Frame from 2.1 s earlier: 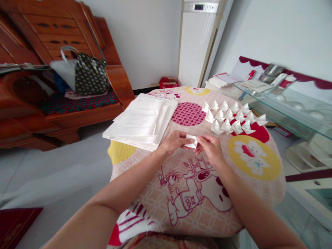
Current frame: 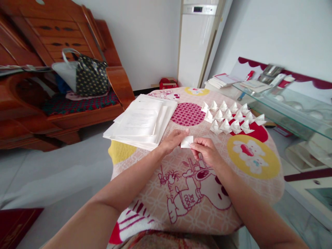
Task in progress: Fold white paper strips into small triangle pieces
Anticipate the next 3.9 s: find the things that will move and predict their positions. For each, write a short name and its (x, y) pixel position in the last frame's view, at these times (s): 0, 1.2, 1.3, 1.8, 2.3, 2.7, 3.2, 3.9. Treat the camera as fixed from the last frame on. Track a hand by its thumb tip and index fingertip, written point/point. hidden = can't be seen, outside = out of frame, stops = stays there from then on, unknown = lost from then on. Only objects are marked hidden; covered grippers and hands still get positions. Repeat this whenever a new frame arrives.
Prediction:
small folded white paper: (187, 142) (192, 136) (192, 136) (189, 140) (190, 149) (192, 151) (192, 151) (190, 149)
left hand: (191, 129)/(185, 143) (197, 140)/(191, 143) (197, 140)/(190, 143) (190, 132)/(183, 144) (187, 146)/(191, 147) (188, 148)/(191, 150) (189, 149)/(190, 152) (185, 146)/(185, 147)
right hand: (190, 145)/(195, 153) (193, 141)/(196, 149) (192, 141)/(195, 149) (191, 144)/(193, 150) (193, 152)/(195, 156) (197, 152)/(193, 152) (195, 149)/(196, 154) (194, 145)/(195, 149)

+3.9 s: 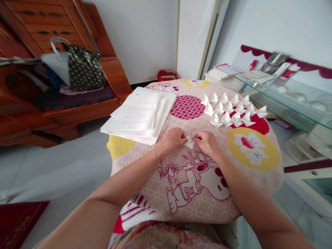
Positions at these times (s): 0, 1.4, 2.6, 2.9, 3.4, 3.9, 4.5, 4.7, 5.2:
small folded white paper: (190, 142) (193, 134) (196, 136) (196, 136) (195, 138) (195, 138) (194, 143) (194, 144) (194, 137)
left hand: (185, 140)/(184, 141) (192, 133)/(190, 131) (193, 137)/(195, 134) (195, 135)/(195, 134) (195, 138)/(193, 141) (195, 142)/(193, 140) (197, 140)/(191, 141) (198, 137)/(190, 141) (194, 130)/(189, 137)
right hand: (193, 139)/(195, 143) (197, 134)/(196, 136) (197, 133)/(197, 137) (196, 132)/(197, 137) (194, 134)/(196, 140) (196, 134)/(197, 140) (193, 137)/(197, 144) (193, 137)/(198, 144) (194, 135)/(195, 139)

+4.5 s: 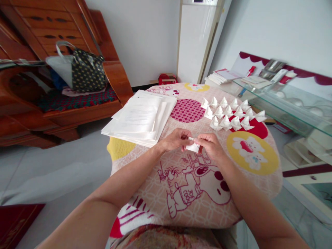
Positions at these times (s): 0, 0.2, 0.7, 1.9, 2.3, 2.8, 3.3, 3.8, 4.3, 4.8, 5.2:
small folded white paper: (193, 146) (194, 147) (194, 140) (191, 139) (192, 145) stops
left hand: (197, 143)/(191, 144) (198, 140)/(190, 144) (194, 134)/(189, 140) (188, 139)/(191, 140) (188, 146)/(188, 149) (188, 146)/(188, 149) (188, 142)/(188, 146) stops
right hand: (194, 140)/(197, 147) (194, 140)/(198, 147) (194, 138)/(195, 143) (196, 140)/(194, 144) (192, 149)/(193, 152) (195, 148)/(198, 156) (197, 145)/(199, 150) (195, 144)/(200, 148) (197, 144)/(200, 148) (199, 147)/(200, 148) (199, 147)/(200, 149)

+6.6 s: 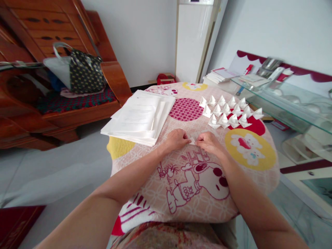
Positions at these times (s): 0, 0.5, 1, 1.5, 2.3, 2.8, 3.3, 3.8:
left hand: (189, 140)/(186, 142) (193, 140)/(189, 143) (190, 145)/(189, 147) (191, 148)/(189, 149) (196, 142)/(191, 145) (193, 141)/(190, 143) (198, 143)/(190, 144) (192, 138)/(188, 140)
right hand: (197, 143)/(199, 146) (195, 140)/(196, 143) (197, 140)/(199, 144) (197, 141)/(199, 145) (195, 139)/(198, 143) (194, 138)/(198, 142) (192, 137)/(196, 142) (195, 136)/(196, 143)

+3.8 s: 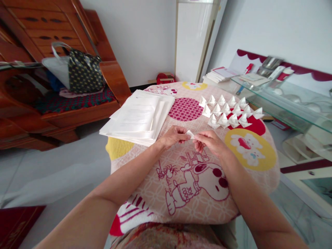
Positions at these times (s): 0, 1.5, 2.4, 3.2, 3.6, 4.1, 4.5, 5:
small folded white paper: (191, 136) (190, 137) (190, 135) (190, 137) (190, 137) (188, 141) stops
left hand: (191, 138)/(187, 140) (194, 133)/(183, 141) (192, 129)/(188, 137) (193, 138)/(189, 132) (193, 136)/(188, 133) (185, 142)/(187, 138) (184, 139)/(186, 137) (188, 138)/(185, 139)
right hand: (194, 136)/(195, 143) (192, 139)/(194, 145) (192, 138)/(194, 143) (194, 137)/(193, 134) (195, 138)/(193, 137) (193, 141)/(190, 144) (190, 138)/(186, 139) (193, 139)/(191, 139)

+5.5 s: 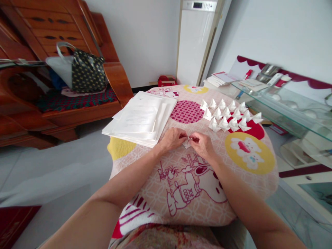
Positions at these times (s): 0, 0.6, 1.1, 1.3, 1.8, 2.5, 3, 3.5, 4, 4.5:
small folded white paper: (187, 142) (187, 143) (186, 143) (186, 143) (187, 144) (191, 136) (193, 135) (193, 135) (191, 137) (192, 139)
left hand: (185, 138)/(186, 141) (184, 139)/(185, 141) (182, 138)/(186, 139) (181, 138)/(187, 140) (184, 140)/(186, 140) (185, 139)/(191, 134) stops
right hand: (191, 141)/(190, 142) (191, 142)/(190, 146) (189, 142)/(187, 146) (189, 142)/(187, 145) (190, 142)/(187, 146) (194, 137)/(190, 140) (197, 137)/(191, 139) (196, 137)/(191, 138) (195, 137)/(190, 140) (191, 138)/(191, 140)

